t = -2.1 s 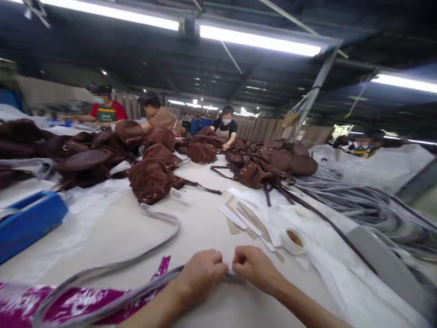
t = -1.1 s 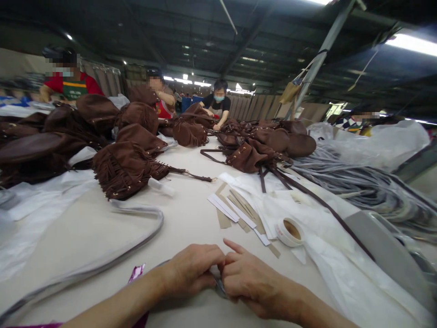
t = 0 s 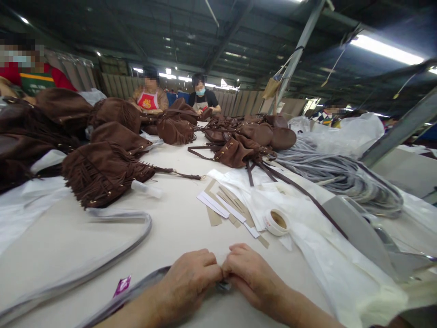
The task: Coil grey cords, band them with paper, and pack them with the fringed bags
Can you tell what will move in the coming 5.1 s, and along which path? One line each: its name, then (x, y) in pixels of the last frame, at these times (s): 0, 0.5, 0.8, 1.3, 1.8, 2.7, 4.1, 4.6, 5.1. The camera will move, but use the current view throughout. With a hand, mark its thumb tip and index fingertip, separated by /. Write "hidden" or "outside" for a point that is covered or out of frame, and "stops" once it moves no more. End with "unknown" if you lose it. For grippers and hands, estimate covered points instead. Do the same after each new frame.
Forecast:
grey cord strap: (38, 298) (27, 305) (16, 317) (25, 313) (13, 326) (42, 308) (65, 286) (80, 276) (86, 283)
left hand: (213, 279)/(221, 286) (210, 282)/(214, 288) (215, 288)/(222, 277) (214, 281)/(221, 284) (209, 286)/(222, 288) (215, 278)/(218, 277) (216, 275)/(226, 275) (215, 272)/(225, 269) (218, 271)/(229, 269)
right hand: (233, 277)/(228, 286) (230, 290)/(222, 280) (234, 288)/(233, 289) (236, 278)/(236, 290) (237, 289)/(238, 292) (239, 282)/(243, 287) (239, 279)/(231, 266) (242, 270)/(234, 267) (247, 272)/(234, 263)

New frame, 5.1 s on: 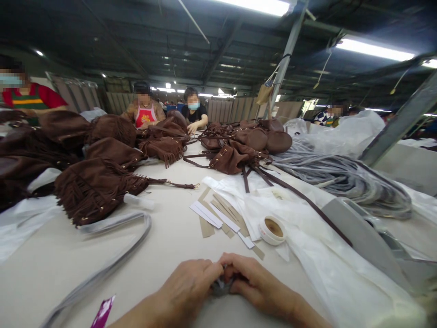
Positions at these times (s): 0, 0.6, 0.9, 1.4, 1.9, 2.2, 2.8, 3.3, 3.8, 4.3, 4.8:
grey cord strap: (61, 307) (72, 306) (82, 297) (84, 298) (92, 295) (96, 290) (103, 294) (119, 291) (125, 293) (134, 302) (131, 303)
left hand: (207, 288)/(218, 285) (216, 293)/(223, 291) (215, 282)/(222, 280) (212, 284)/(220, 283) (211, 295)/(224, 287) (215, 287)/(221, 287) (211, 295)/(217, 293) (219, 299)/(228, 296) (222, 298)/(230, 293) (224, 295)/(230, 289) (210, 297)/(221, 296)
right hand: (236, 288)/(221, 278) (231, 294)/(210, 269) (236, 289)/(215, 251) (235, 288)/(211, 261) (234, 290)/(215, 248) (238, 288)/(211, 267) (235, 301)/(209, 271) (241, 300)/(214, 259) (240, 298)/(217, 256) (241, 295)/(215, 267) (237, 296)/(216, 257)

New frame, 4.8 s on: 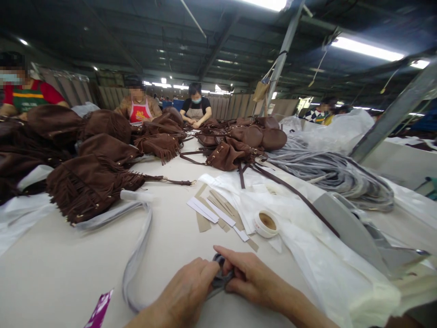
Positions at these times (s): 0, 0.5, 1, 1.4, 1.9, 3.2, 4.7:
grey cord strap: (129, 296) (120, 298) (138, 277) (134, 308) (159, 277) (230, 282) (226, 273)
left hand: (205, 288)/(216, 286) (197, 296)/(211, 294) (214, 286)/(222, 288) (211, 295)/(221, 284) (218, 286)/(222, 286) (214, 291)/(221, 287) (217, 278)/(219, 282)
right hand: (232, 285)/(211, 250) (231, 296)/(209, 264) (236, 291)/(212, 258) (235, 294)/(213, 256) (237, 293)/(213, 256) (241, 300)/(216, 268) (238, 287)/(235, 293)

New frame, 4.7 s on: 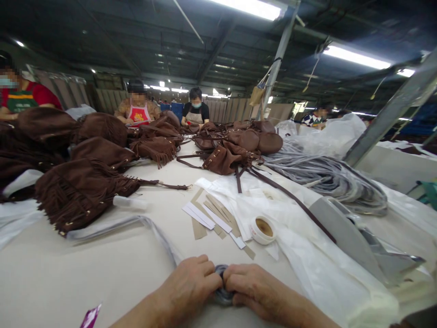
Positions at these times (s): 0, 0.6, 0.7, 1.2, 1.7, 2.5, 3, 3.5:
grey cord strap: (223, 284) (222, 284) (217, 276) (210, 278) (208, 278) (212, 288) (208, 278) (200, 280)
left hand: (213, 290)/(215, 294) (215, 302)/(214, 303) (216, 305)/(216, 307) (206, 306)/(209, 305) (205, 309)/(208, 306) (200, 305)/(208, 302) (205, 307)/(206, 301) (201, 303)/(198, 303)
right hand: (235, 300)/(231, 307) (234, 309)/(227, 307) (230, 304)/(226, 307) (218, 303)/(214, 304) (214, 300)/(213, 303) (219, 299)/(217, 305) unknown

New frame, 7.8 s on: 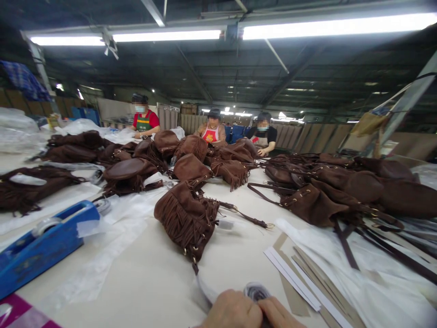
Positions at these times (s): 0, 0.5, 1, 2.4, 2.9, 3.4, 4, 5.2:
grey cord strap: (257, 294) (241, 300) (237, 290) (215, 235) (208, 232) (202, 228) (202, 233) (220, 249)
brown fringed bag: (186, 219) (186, 219) (186, 224) (179, 210) (177, 210) (175, 210) (178, 218) (178, 218)
brown paper strip: hidden hidden (279, 239) (279, 239) (273, 237) (267, 235) (224, 246) (221, 263)
left hand: (259, 318)/(254, 319) (225, 307)/(230, 306) (227, 309)/(230, 299) unknown

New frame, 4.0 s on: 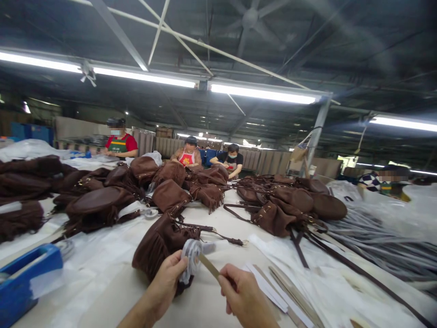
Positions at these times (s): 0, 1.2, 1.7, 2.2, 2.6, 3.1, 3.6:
grey cord strap: (190, 258) (206, 273) (208, 271) (208, 271) (205, 279) (204, 286) (204, 294)
brown paper strip: (210, 267) (209, 287) (213, 300) (214, 297) (211, 290) (207, 307) (204, 289)
left hand: (193, 256)/(197, 259) (203, 286)/(203, 288) (203, 287)/(209, 280) (208, 285)/(209, 264) (204, 286)/(203, 292) (204, 286)/(195, 294) (202, 303)/(204, 304)
right hand: (217, 279)/(221, 292) (206, 279)/(202, 285) (210, 276)/(203, 284) (214, 274)/(205, 283) (219, 306)/(216, 288) (211, 306)/(206, 301) (210, 296)/(209, 301)

